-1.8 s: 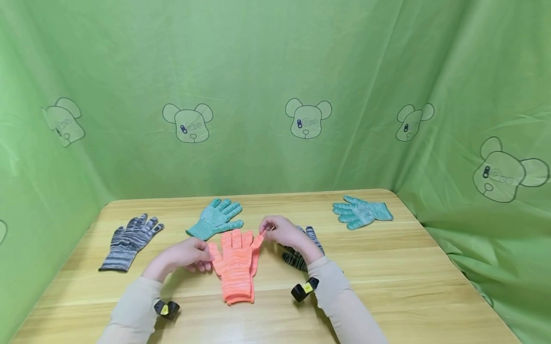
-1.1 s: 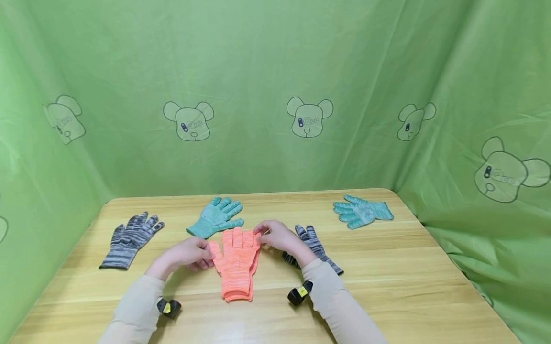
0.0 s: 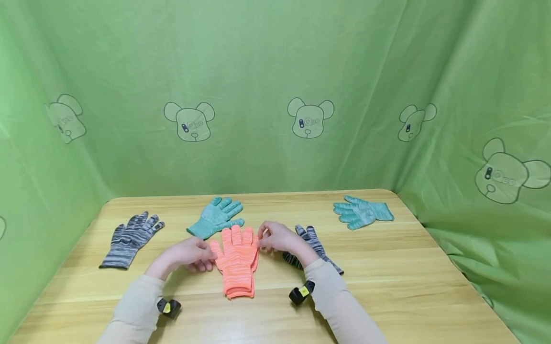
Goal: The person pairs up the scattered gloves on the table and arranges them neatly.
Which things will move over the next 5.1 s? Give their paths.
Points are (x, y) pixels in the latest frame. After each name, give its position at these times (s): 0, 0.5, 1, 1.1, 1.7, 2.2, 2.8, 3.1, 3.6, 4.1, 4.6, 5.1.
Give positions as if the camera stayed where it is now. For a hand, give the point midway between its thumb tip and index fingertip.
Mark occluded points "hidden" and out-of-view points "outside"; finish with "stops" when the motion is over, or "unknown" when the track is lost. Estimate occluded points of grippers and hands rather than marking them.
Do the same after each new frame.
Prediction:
left hand: (230, 258) (232, 261) (231, 261) (230, 262) (232, 261) (229, 260) (229, 259) (227, 258) (227, 257) (225, 255) (224, 247) (213, 231)
right hand: (271, 240) (267, 250) (265, 255) (265, 255) (265, 257) (267, 260) (266, 261) (266, 261) (267, 257) (269, 253) (273, 249) (280, 240)

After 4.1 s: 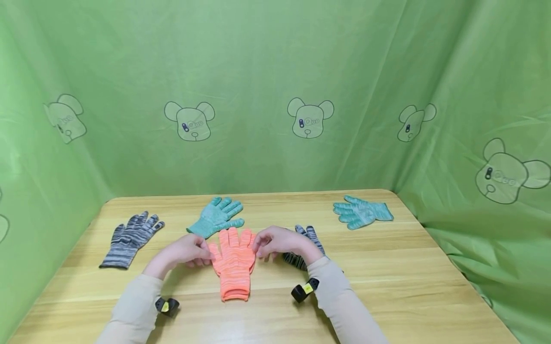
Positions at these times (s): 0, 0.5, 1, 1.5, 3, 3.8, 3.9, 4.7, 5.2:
left hand: (225, 255) (224, 247) (213, 231) (199, 213) (155, 209) (155, 223) (155, 225) (154, 239) (151, 242)
right hand: (269, 253) (273, 249) (280, 240) (288, 235) (320, 243) (323, 250) (324, 250) (321, 254) (320, 254)

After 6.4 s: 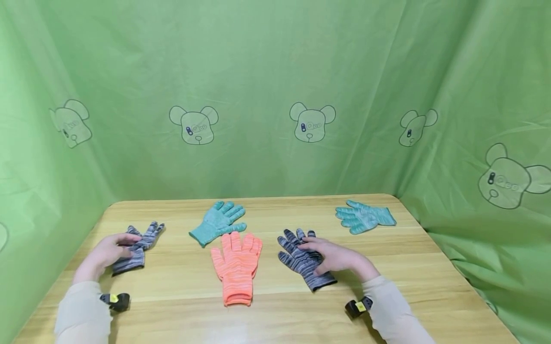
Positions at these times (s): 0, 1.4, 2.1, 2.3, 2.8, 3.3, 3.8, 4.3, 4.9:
gray and black striped glove: (137, 247) (138, 233) (144, 224) (147, 221) (150, 218) (151, 217) (159, 216) (171, 215) (189, 219)
left hand: (153, 245) (152, 227) (158, 216) (160, 213) (164, 210) (164, 208) (173, 208) (186, 207) (202, 211)

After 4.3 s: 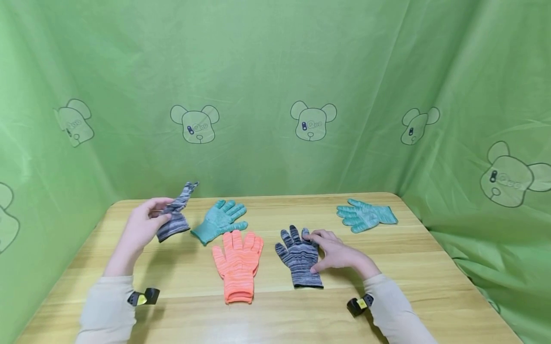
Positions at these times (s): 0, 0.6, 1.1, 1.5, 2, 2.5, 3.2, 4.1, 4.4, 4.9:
gray and black striped glove: (173, 214) (191, 217) (204, 220) (216, 223) (225, 219) (240, 215) (261, 210) (280, 223) (283, 225) (288, 228)
left hand: (187, 206) (204, 210) (216, 212) (226, 215) (237, 212) (253, 207) (274, 203) (292, 216) (294, 218) (297, 222)

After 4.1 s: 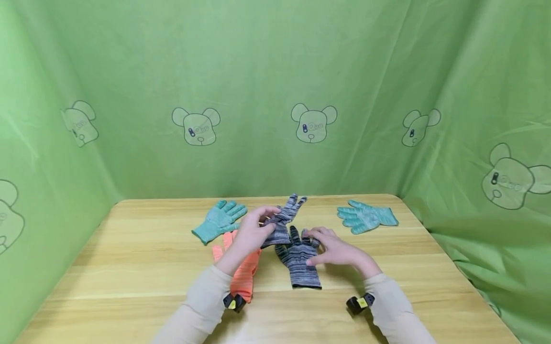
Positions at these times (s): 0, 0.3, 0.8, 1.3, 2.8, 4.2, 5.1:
gray and black striped glove: (280, 224) (282, 226) (288, 228) (293, 233) (297, 233) (300, 242) (303, 247)
left hand: (291, 216) (294, 218) (297, 223) (301, 227) (305, 233) stops
right hand: (318, 245) (315, 235) (316, 227) (315, 230) (314, 231) (326, 237) (329, 240)

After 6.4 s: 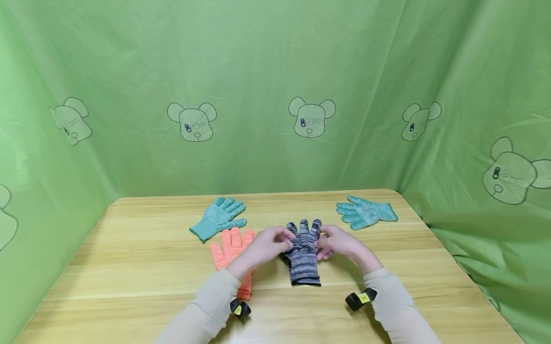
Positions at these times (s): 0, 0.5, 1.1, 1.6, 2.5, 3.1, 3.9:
left hand: (307, 241) (308, 246) (300, 239) (298, 248) (304, 257) (303, 258) (298, 247)
right hand: (328, 238) (328, 243) (330, 240) (330, 243) (327, 260) (328, 265) (332, 239)

